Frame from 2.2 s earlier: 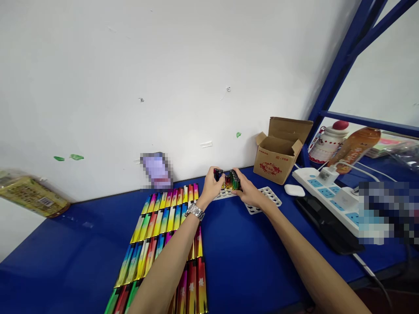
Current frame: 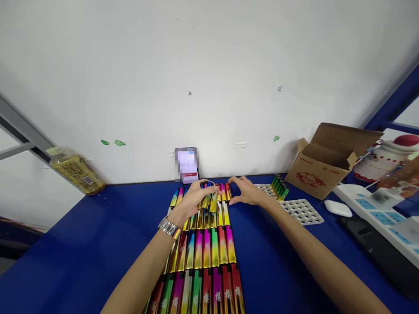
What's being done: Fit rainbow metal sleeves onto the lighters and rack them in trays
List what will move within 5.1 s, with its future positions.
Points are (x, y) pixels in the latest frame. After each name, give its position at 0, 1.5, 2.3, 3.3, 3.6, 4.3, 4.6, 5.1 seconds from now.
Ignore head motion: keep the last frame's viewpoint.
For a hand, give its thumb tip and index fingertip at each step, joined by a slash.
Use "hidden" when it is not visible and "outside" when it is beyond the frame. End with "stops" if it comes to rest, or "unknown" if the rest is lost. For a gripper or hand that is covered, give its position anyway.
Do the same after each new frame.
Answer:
left hand: (221, 186)/(217, 185) (224, 185)/(215, 186) (228, 189)/(214, 182) (220, 183)/(214, 183) (224, 184)/(218, 190) (228, 189)/(220, 189) (231, 193)/(218, 194) (232, 191)/(220, 196)
right hand: (227, 202)/(228, 186) (234, 207)/(232, 187) (221, 217)/(223, 193) (240, 202)/(236, 181) (239, 202)/(235, 179) (222, 210)/(215, 188) (224, 216)/(218, 189) (232, 214)/(223, 184)

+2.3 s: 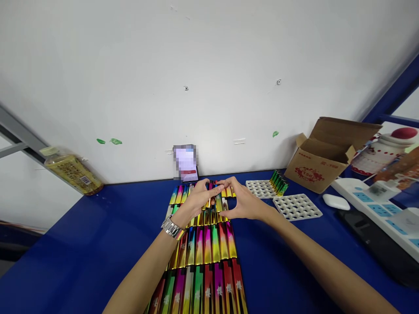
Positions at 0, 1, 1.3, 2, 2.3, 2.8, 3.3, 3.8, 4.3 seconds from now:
bunch of multicoloured metallic lighters: (213, 198) (209, 197) (210, 196) (217, 196) (218, 196) (215, 196) (213, 197) (215, 196) (222, 199)
left hand: (228, 186)/(213, 179) (219, 180)/(213, 181) (223, 181)/(217, 187) (227, 185)/(219, 186) (231, 190)/(218, 191) (231, 187)/(219, 193) (220, 193)/(219, 185) (227, 192)/(222, 185) (231, 196)/(228, 185)
right hand: (221, 213)/(222, 190) (240, 198)/(235, 177) (239, 198)/(234, 176) (221, 207)/(215, 185) (224, 213)/(217, 186) (232, 211)/(222, 181) (246, 197)/(240, 177) (240, 199)/(238, 175) (230, 216)/(219, 192)

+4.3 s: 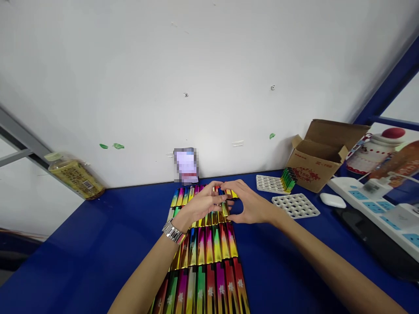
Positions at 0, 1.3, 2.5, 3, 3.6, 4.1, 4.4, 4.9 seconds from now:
bunch of multicoloured metallic lighters: (223, 201) (248, 186) stops
bunch of green and gold lighters: (287, 181) hidden (290, 181) (288, 173) (265, 197) (247, 207) (240, 204) (223, 203)
left hand: (231, 196)/(228, 187) (228, 193)/(225, 190) (278, 196)/(273, 191) (280, 195)/(277, 189) (250, 177)/(254, 180) (258, 214)/(250, 188) (252, 207)/(243, 190) (234, 202)/(225, 185)
right hand: (230, 216)/(219, 193) (264, 175)/(267, 169) (284, 173)/(284, 173) (281, 162)/(279, 164) (252, 185)/(248, 185) (233, 186)/(232, 190) (235, 175)/(237, 180) (232, 216)/(230, 187)

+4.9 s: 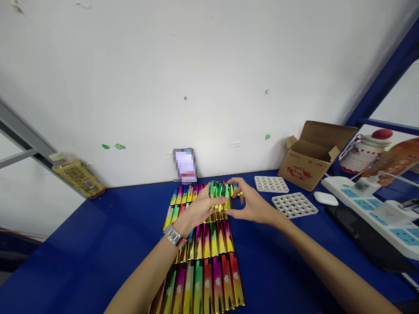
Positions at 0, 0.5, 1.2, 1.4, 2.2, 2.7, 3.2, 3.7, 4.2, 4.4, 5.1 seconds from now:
bunch of green and gold lighters: (219, 199) (206, 194) (212, 199) (214, 199) (211, 198) (214, 200) (219, 203) (216, 201) (219, 202) (222, 204) (215, 204)
left hand: (230, 199)/(222, 184) (218, 194)/(206, 183) (220, 201)/(215, 191) (227, 204)/(221, 199) (224, 194)/(218, 200) (228, 201)/(222, 200) (236, 202)/(228, 204) (228, 205)/(223, 194) (232, 206)/(227, 197) (236, 208)/(231, 204) (226, 197)/(222, 192)
right hand: (228, 212)/(227, 185) (236, 220)/(231, 199) (227, 210)/(225, 188) (219, 215)/(219, 184) (240, 221)/(234, 199) (233, 214)/(231, 194) (229, 219)/(227, 195) (245, 217)/(243, 199) (238, 213)/(236, 193) (230, 220)/(230, 192) (254, 218)/(245, 195)

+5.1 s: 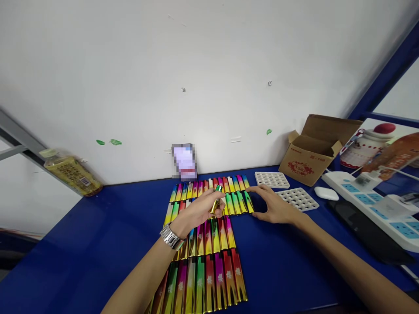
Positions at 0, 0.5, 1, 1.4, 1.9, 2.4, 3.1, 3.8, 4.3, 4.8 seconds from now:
bunch of green and gold lighters: (216, 201) (223, 206) (232, 209) (248, 199) (255, 200) (254, 200) (247, 202) stops
white plastic tray with holes: (296, 200) (296, 200) (296, 200) (296, 200) (296, 200) (296, 200) (294, 207) (255, 232) stops
left hand: (227, 194)/(222, 188) (234, 200)/(228, 198) (240, 205)/(231, 205) (235, 195)/(233, 200) (231, 191)/(230, 199) (223, 187)/(225, 194) (167, 202)/(169, 199) (170, 202)/(171, 201) (165, 224)/(160, 230) (166, 232)/(157, 246)
right hand: (254, 213)/(245, 191) (251, 214)/(242, 194) (234, 225)/(228, 193) (248, 213)/(245, 186) (256, 213)/(252, 188) (255, 213)/(249, 189) (289, 221)/(286, 222) (250, 245)/(244, 250) (253, 245)/(239, 245) (253, 246)/(239, 246)

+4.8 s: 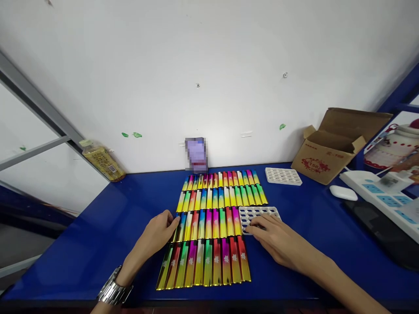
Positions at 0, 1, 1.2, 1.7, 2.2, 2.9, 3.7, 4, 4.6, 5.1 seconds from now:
red and gold lighter: (244, 259) (244, 259) (244, 259) (244, 259) (244, 259) (256, 255) (260, 186) (259, 188) (258, 191) (252, 193)
left hand: (179, 215)/(171, 226) (186, 149)/(183, 154) (184, 168)/(179, 173) (186, 180)/(181, 186) (177, 188)/(174, 193) (177, 185)/(176, 189) (178, 185)/(177, 188) (178, 185)/(177, 188) (179, 185)/(178, 187) (199, 196)/(199, 190)
right hand: (260, 234)/(246, 233) (260, 232)/(248, 227) (260, 233)/(248, 228) (260, 236)/(248, 230) (249, 302)/(238, 260) (263, 264)/(262, 265) (258, 175)/(259, 193) (256, 180)/(259, 195) (256, 181)/(258, 197) (244, 191)/(242, 193)

